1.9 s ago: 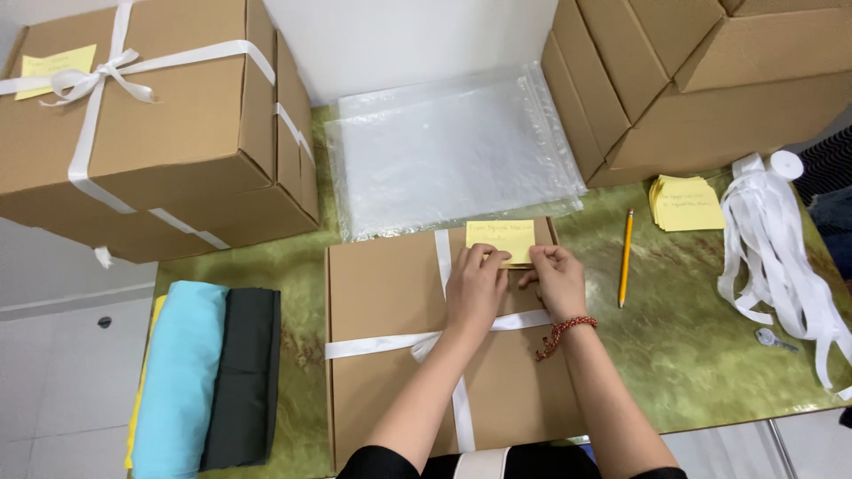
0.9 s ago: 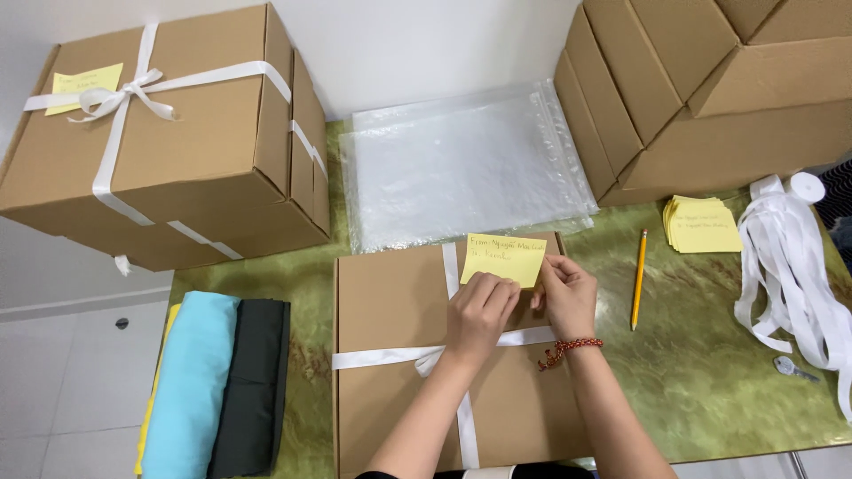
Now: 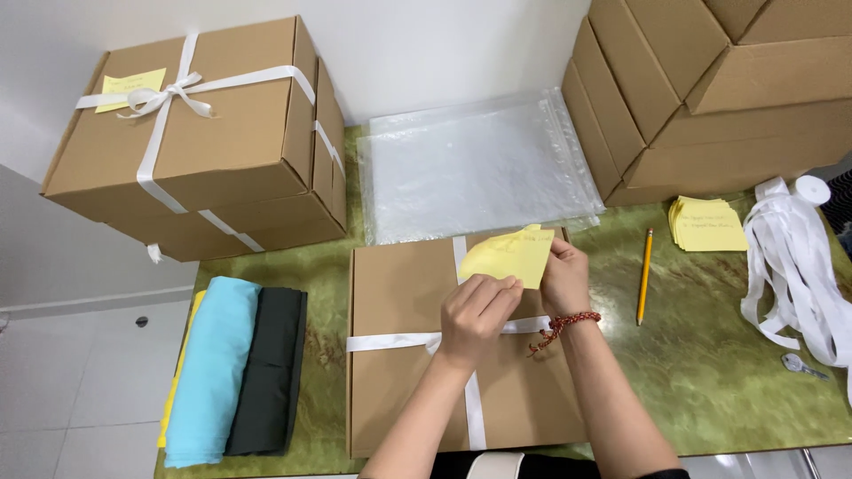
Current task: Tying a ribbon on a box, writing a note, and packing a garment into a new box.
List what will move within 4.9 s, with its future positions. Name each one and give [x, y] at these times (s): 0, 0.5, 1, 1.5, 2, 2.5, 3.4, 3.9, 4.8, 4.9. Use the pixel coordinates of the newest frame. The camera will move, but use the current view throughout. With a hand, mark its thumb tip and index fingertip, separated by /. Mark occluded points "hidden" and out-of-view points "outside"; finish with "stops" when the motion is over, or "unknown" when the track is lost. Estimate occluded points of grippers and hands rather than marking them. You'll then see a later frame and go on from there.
yellow handwritten note: [511, 262] [550, 270] [571, 280] [475, 275] [410, 298] [410, 313] [405, 314] [409, 313] [409, 287] [396, 257]
blank yellow note: [502, 239] [511, 233] [651, 213] [656, 231] stops
cardboard box tied with white ribbon: [466, 343] [466, 343] [466, 343] [466, 343] [466, 343] [466, 343] [466, 343] [466, 343] [482, 301] [476, 272]
left hand: [515, 281]/[515, 296] [544, 299]/[541, 309] [566, 306]/[564, 314] [480, 298]/[480, 310] [404, 326]/[392, 313] [387, 331]/[354, 306] [382, 327]/[372, 299] [368, 320]/[339, 296] [357, 297]/[368, 294] [319, 278]/[333, 263]
right hand: [527, 240]/[524, 236] [538, 223]/[539, 229] [691, 219]/[698, 232] [511, 242]/[527, 261] [439, 270]/[440, 265] [431, 287]/[431, 282] [428, 280]/[447, 261] [505, 249]/[502, 235] [613, 318]/[599, 302] [620, 292]/[603, 277]

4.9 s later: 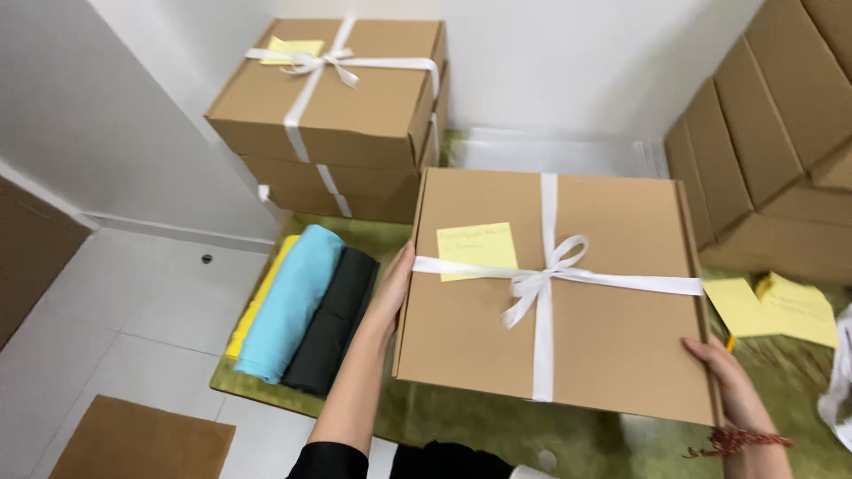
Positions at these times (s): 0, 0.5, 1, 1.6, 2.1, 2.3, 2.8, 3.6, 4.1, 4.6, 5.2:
yellow handwritten note: [477, 249] [337, 11] [267, 12] [266, 19] stops
cardboard box tied with white ribbon: [550, 282] [420, 71] [324, 50] [318, 49] [314, 62] stops
clear plastic zip bag: [556, 153] [556, 153] [556, 153] [556, 153] [556, 153] [577, 167] [587, 160] [574, 221] [572, 229] [573, 234] [554, 244]
left hand: [411, 245]/[419, 239] [262, 187]/[275, 171] [359, 111]/[301, 91] [373, 108]/[303, 102] [479, 238]/[465, 215] [509, 283]/[488, 256] [504, 286]/[488, 250] [514, 316]/[507, 324] [532, 341]/[534, 372] [529, 344]/[534, 362] [467, 315]/[470, 333]
right hand: [688, 344]/[670, 326] [553, 87]/[542, 89] [402, 45]/[429, 49] [504, 130]/[520, 111] [636, 276]/[651, 262] [653, 271]/[669, 261] [647, 291]/[652, 298] [544, 348]/[534, 361] [541, 337]/[530, 356] [532, 343]/[525, 360] [650, 320]/[639, 332]

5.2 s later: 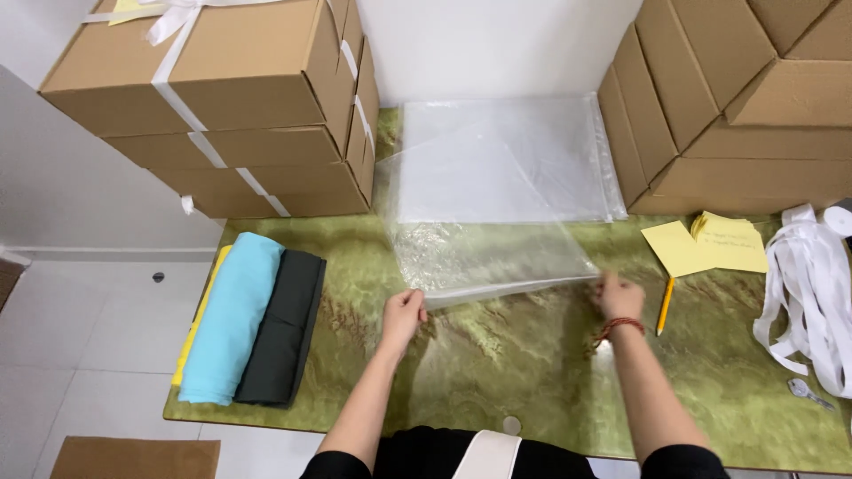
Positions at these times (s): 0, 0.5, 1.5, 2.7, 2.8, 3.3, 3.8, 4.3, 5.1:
clear plastic zip bag: [479, 220] [494, 241] [511, 224] [464, 218] [475, 213] [481, 216] [469, 223] [455, 242] [468, 234]
rolled light blue garment: [230, 317] [230, 317] [230, 317] [230, 317] [230, 317] [230, 317] [238, 298] [354, 275] [553, 296]
left hand: [423, 297]/[427, 314] [497, 299]/[484, 304] [523, 311]/[544, 292] [502, 282]/[516, 267] [503, 272]/[522, 257] [427, 270]/[438, 252] [262, 314]/[208, 306] [356, 291]/[336, 261] [452, 344]/[454, 309]
right hand: [604, 272]/[595, 284] [624, 294]/[612, 306] [534, 321]/[536, 310] [467, 217]/[479, 176] [473, 194]/[502, 155] [461, 307]/[461, 274] [463, 310]/[461, 279] [434, 285]/[413, 300] [552, 275]/[549, 285]

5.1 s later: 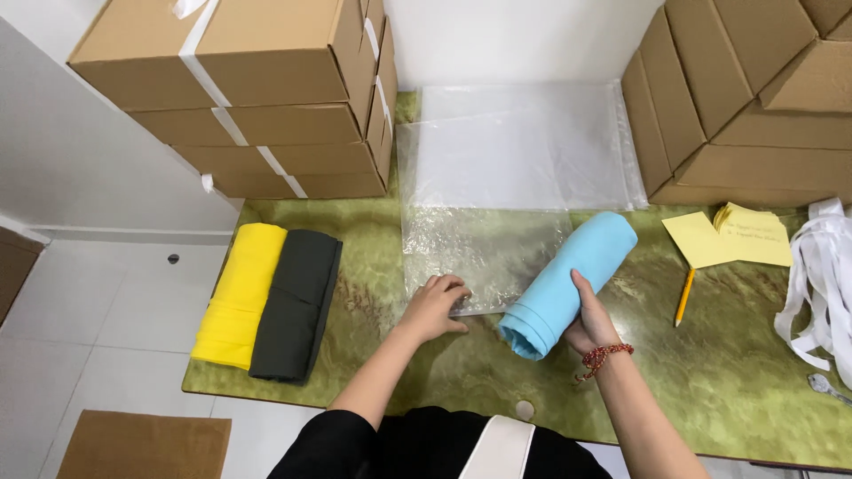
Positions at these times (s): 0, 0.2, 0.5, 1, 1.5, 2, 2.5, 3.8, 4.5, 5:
clear plastic zip bag: [486, 220] [484, 221] [484, 220] [487, 216] [491, 201] [509, 186] [527, 201] [496, 149] [505, 182] [491, 207]
rolled light blue garment: [568, 285] [569, 292] [565, 292] [543, 298] [524, 316] [531, 211] [534, 196] [466, 102] [481, 133] [481, 133]
left hand: [465, 330]/[467, 296] [449, 314]/[458, 304] [452, 317]/[450, 315] [448, 286]/[461, 280] [437, 281]/[464, 236] [454, 285]/[506, 259] [448, 247]/[436, 230] [447, 234]/[426, 198] [458, 268]/[439, 231] [435, 299]/[416, 258]
right hand: [569, 262]/[565, 274] [569, 271]/[563, 285] [564, 270]/[560, 286] [531, 293]/[545, 280] [513, 304]/[518, 299] [541, 205]/[525, 221] [541, 194]/[516, 196] [465, 111]/[469, 112] [541, 233]/[571, 194] [518, 320]/[509, 325]

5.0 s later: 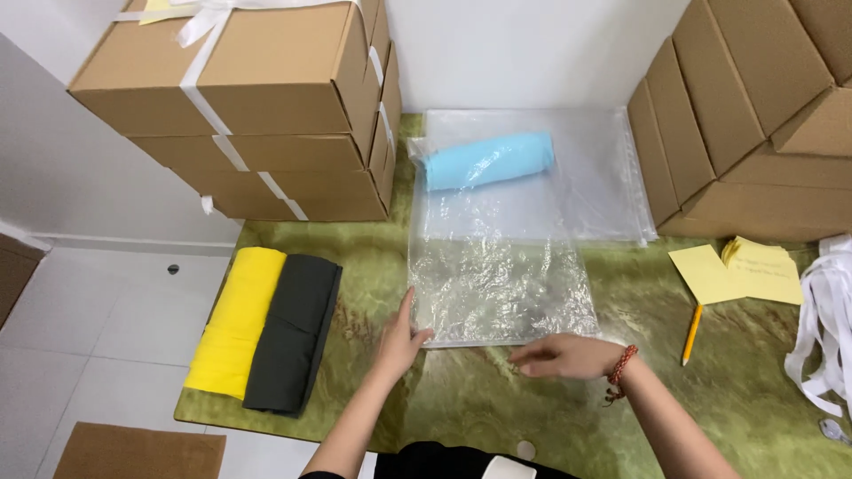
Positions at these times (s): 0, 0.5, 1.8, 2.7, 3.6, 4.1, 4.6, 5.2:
left hand: [434, 334]/[417, 290] [461, 229]/[450, 196] [465, 260]/[457, 237] [523, 325]/[528, 300] [554, 261]/[547, 267] [568, 261]/[553, 268] [497, 299]/[489, 301] [416, 283]/[414, 285]
right hand: [521, 366]/[512, 368] [500, 196]/[514, 167] [489, 253]/[498, 233] [613, 296]/[602, 286] [558, 259]/[555, 258] [569, 254]/[562, 255] [613, 242]/[609, 245] [636, 251]/[627, 267]

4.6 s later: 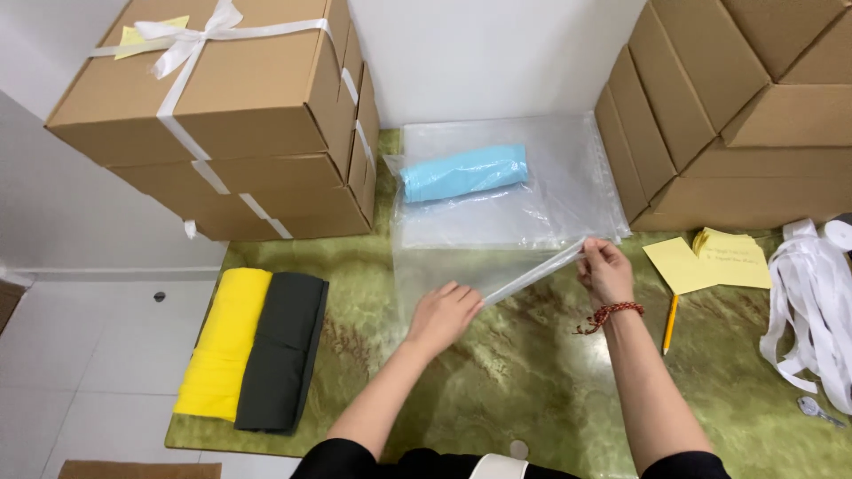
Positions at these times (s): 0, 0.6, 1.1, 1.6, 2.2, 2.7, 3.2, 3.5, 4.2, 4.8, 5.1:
clear plastic zip bag: [479, 237] [478, 240] [478, 234] [474, 162] [484, 271] [486, 292] [483, 285] [481, 278] [480, 279] [492, 297] [492, 297]
rolled light blue garment: [463, 173] [463, 173] [463, 173] [468, 158] [484, 248] [486, 266] stops
left hand: [481, 304]/[474, 305] [403, 293]/[400, 296] [405, 247]/[393, 250] [394, 157]/[405, 155] [399, 311]/[411, 315] [409, 336]/[399, 340] [473, 303]/[473, 269] [461, 300]/[470, 277] [434, 303]/[443, 279] [428, 280]/[394, 241] [480, 205]/[486, 183]
right hand: [588, 241]/[585, 244] [611, 248]/[603, 263] [551, 215]/[553, 223] [566, 137]/[565, 146] [583, 306]/[575, 316] [582, 325]/[585, 328] [484, 296]/[488, 265] [465, 298]/[458, 270] [530, 290]/[547, 252] [613, 258]/[654, 229] [831, 65]/outside

